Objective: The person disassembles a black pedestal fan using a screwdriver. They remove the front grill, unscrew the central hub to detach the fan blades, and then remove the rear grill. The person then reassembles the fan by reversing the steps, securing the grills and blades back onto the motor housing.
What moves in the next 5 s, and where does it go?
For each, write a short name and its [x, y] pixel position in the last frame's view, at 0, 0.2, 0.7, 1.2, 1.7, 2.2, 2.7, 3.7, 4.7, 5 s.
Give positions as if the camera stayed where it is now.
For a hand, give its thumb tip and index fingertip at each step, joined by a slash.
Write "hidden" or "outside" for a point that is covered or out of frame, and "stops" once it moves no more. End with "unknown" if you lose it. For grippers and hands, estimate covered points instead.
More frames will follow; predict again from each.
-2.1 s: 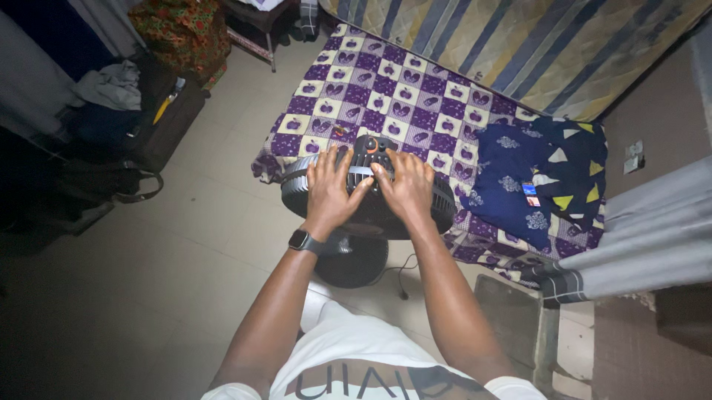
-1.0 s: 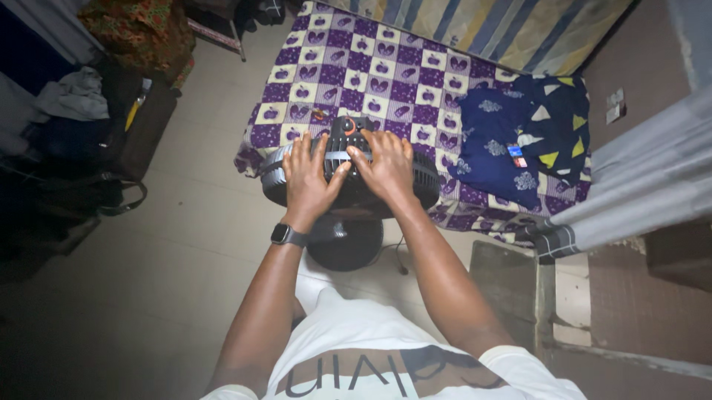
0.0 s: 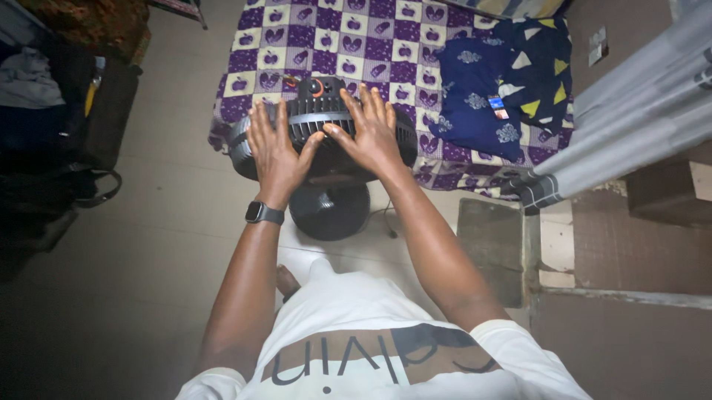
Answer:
orange and black screwdriver: [291, 83] [291, 83] [291, 83] [291, 83] [291, 83] [291, 83] [291, 83] [291, 83] [317, 157] [310, 165]
left hand: [321, 136]/[278, 99] [321, 135]/[269, 102] [321, 132]/[265, 106] [309, 134]/[263, 113] [330, 214]/[308, 190] [324, 226]/[303, 194] [334, 239]/[328, 205] [282, 146]/[292, 119] [292, 174]/[301, 159] [290, 173]/[297, 161]
right hand: [327, 129]/[345, 90] [329, 144]/[348, 93] [345, 146]/[355, 100] [358, 146]/[364, 95] [374, 190]/[378, 172] [355, 210]/[364, 175] [376, 215]/[385, 188] [320, 143]/[331, 133] [311, 168]/[312, 160] [305, 174]/[309, 167]

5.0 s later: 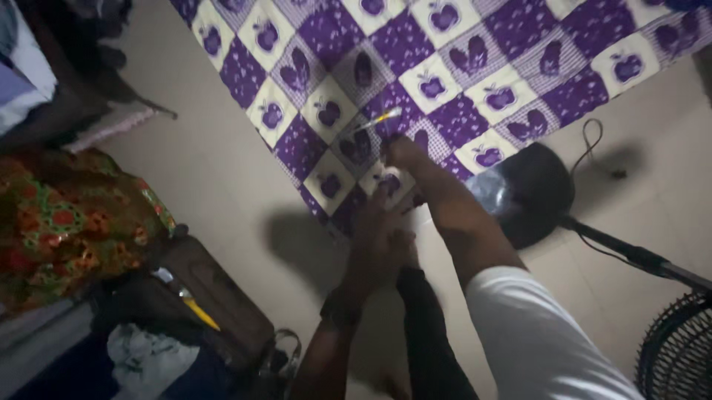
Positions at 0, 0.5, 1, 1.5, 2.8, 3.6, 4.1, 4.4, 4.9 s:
orange and black screwdriver: [388, 142] [379, 138] [395, 149] outside hidden hidden hidden hidden hidden
left hand: [408, 230]/[404, 200] [403, 227]/[399, 204] [416, 246]/[402, 205] outside outside outside outside outside outside
right hand: [387, 157]/[385, 141] [373, 152]/[384, 143] [395, 169]/[388, 161] [537, 291]/[526, 268] outside outside outside outside outside

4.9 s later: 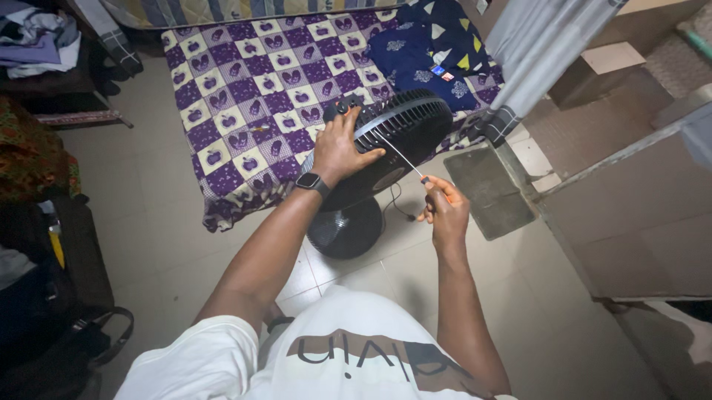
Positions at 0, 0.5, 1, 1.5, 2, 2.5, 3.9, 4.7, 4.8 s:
orange and black screwdriver: [421, 176] [420, 175] [420, 174] [420, 174] [419, 175] [418, 173] [402, 177] stops
right hand: [428, 185]/[424, 178] [427, 184]/[423, 178] [426, 183]/[422, 176] [426, 184]/[423, 177] [425, 184]/[422, 178] [425, 183]/[422, 176] [405, 190]/[409, 173] [413, 181]/[416, 167] [416, 181]/[410, 176]

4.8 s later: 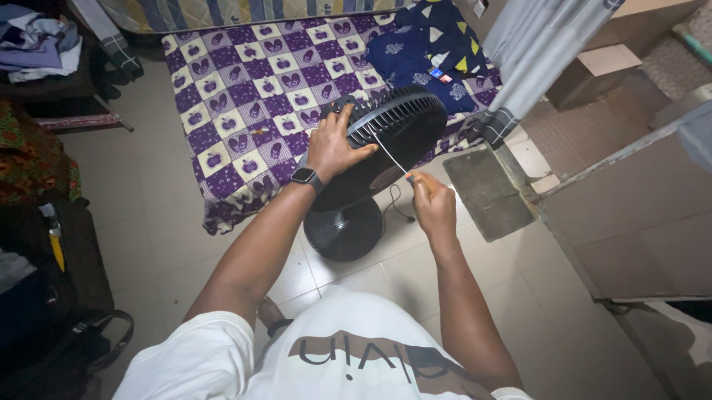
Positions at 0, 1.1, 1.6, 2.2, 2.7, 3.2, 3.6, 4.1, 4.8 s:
orange and black screwdriver: [405, 173] [404, 162] [407, 158] [401, 160] [396, 170] stops
right hand: [416, 179]/[410, 173] [412, 169]/[415, 157] [413, 173]/[414, 153] [404, 170]/[414, 153] [400, 184]/[405, 164] [405, 179]/[409, 164] stops

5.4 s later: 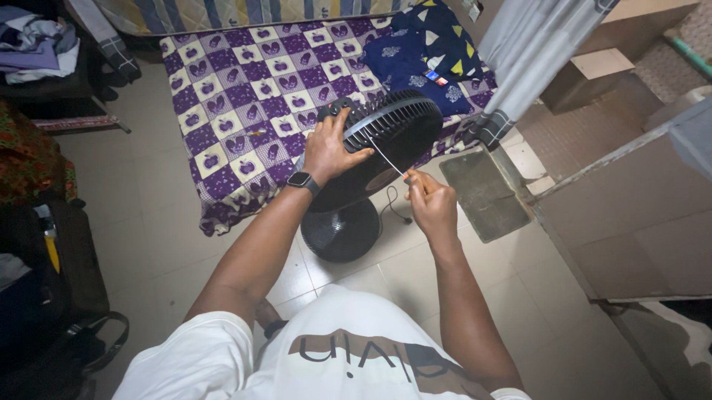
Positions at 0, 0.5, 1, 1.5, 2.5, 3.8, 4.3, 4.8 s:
orange and black screwdriver: [400, 173] [405, 172] [405, 173] [405, 172] [411, 176] [373, 135] [364, 129] [367, 131]
right hand: [413, 179]/[408, 173] [411, 184]/[413, 170] [411, 187]/[413, 174] [413, 185]/[413, 172] [413, 182]/[415, 175] [369, 146]/[373, 132] [370, 142]/[377, 142] [373, 142]/[380, 139]

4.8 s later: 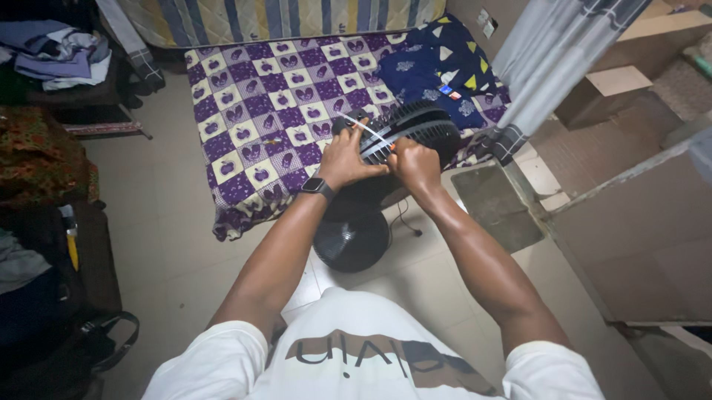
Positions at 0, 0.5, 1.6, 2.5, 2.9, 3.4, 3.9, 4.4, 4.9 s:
orange and black screwdriver: [386, 143] [378, 151] [416, 175] [350, 223] [324, 252] [337, 276] [347, 308] [324, 302] [291, 272]
round black front fan grill: [387, 172] [386, 183] [337, 313] [337, 313] [337, 313] [337, 313] [329, 336] [304, 325] [267, 280]
left hand: [386, 174]/[362, 116] [382, 178]/[362, 132] [370, 190]/[362, 152] [287, 267]/[268, 237] [253, 300]/[237, 274] [277, 307]/[267, 289] [294, 314]/[284, 299] [278, 316]/[265, 303] [207, 311]/[182, 306]
right hand: [391, 154]/[398, 151] [387, 165]/[394, 161] [401, 185]/[398, 176] [335, 234]/[336, 235] [312, 257]/[313, 263] [329, 285]/[327, 281] [341, 311]/[348, 312] [316, 305]/[316, 308] [283, 276]/[285, 281]

